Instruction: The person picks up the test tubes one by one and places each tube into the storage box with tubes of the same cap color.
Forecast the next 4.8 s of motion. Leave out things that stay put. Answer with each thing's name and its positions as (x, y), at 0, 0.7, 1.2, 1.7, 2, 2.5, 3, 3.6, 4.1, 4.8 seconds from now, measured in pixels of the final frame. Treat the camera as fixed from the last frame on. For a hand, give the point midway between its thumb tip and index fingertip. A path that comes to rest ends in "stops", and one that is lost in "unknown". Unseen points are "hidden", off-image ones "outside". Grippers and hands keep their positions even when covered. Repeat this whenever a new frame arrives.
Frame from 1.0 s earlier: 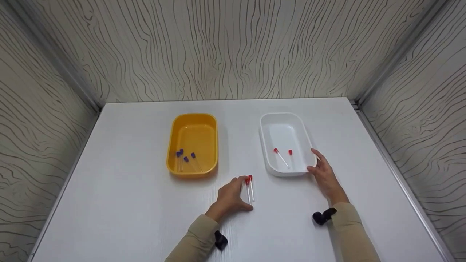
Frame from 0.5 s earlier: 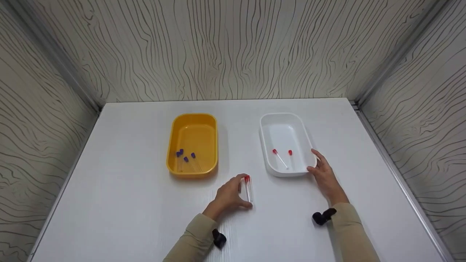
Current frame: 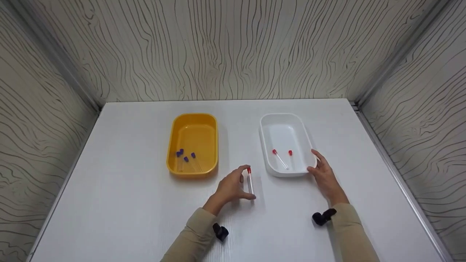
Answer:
clear test tube with red cap: (251, 181) (261, 170) (268, 162) (270, 157) (270, 153) (270, 154) (283, 163) stops
left hand: (259, 188) (270, 176) (276, 169) (277, 162) (278, 159) (277, 159) (277, 159) (275, 160) (270, 166) (265, 181)

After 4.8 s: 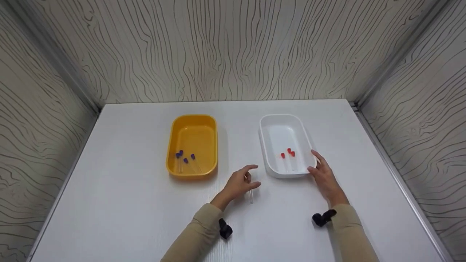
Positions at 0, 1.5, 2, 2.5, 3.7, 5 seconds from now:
clear test tube with red cap: (250, 191) (250, 191) (250, 190) (250, 187) (259, 169) (270, 157)
left hand: (265, 182) (257, 196) (257, 197) (257, 194) (267, 175) (277, 163)

